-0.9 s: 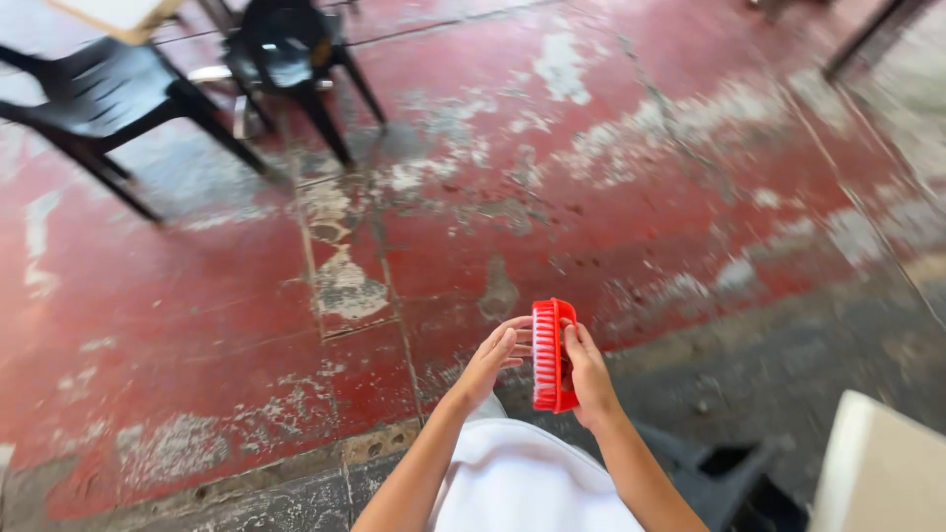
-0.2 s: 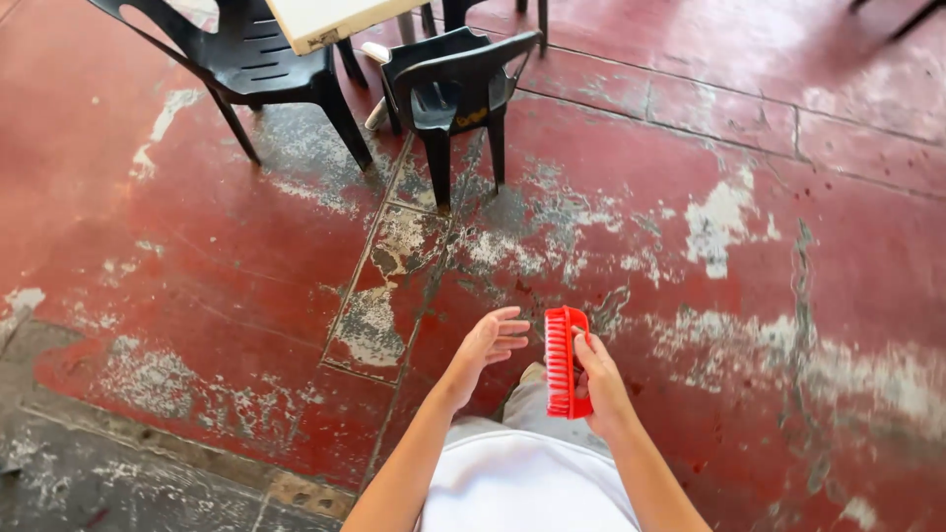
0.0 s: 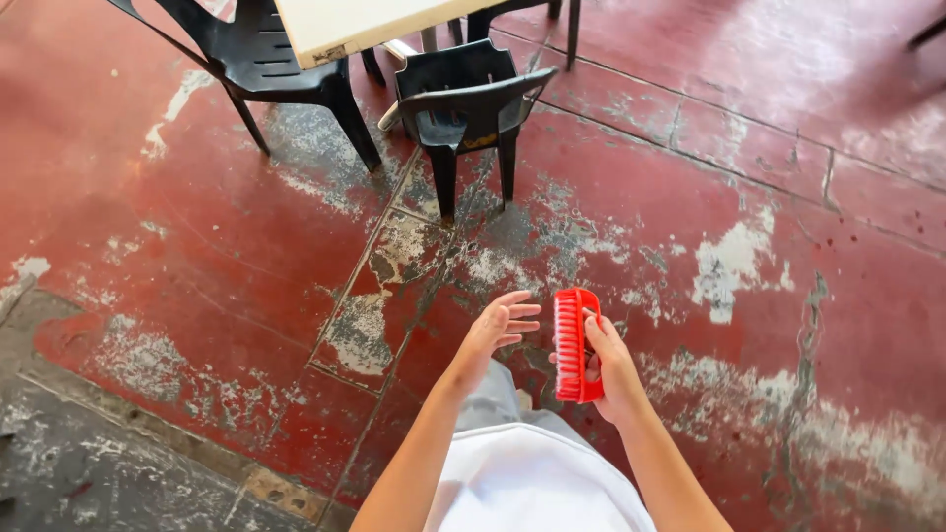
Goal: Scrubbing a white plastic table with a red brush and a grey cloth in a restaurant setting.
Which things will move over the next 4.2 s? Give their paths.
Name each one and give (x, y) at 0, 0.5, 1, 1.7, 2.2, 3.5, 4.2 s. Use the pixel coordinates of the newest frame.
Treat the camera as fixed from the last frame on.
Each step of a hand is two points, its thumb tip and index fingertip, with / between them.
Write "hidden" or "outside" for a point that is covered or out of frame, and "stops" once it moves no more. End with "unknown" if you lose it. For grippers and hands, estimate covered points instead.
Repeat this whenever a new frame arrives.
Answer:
red scrub brush: (576, 344) (597, 60) outside outside outside outside outside
left hand: (504, 308)/(529, 296) (552, 29)/(567, 40) outside outside outside outside outside
right hand: (591, 323)/(572, 316) (597, 35)/(594, 42) outside outside outside outside outside

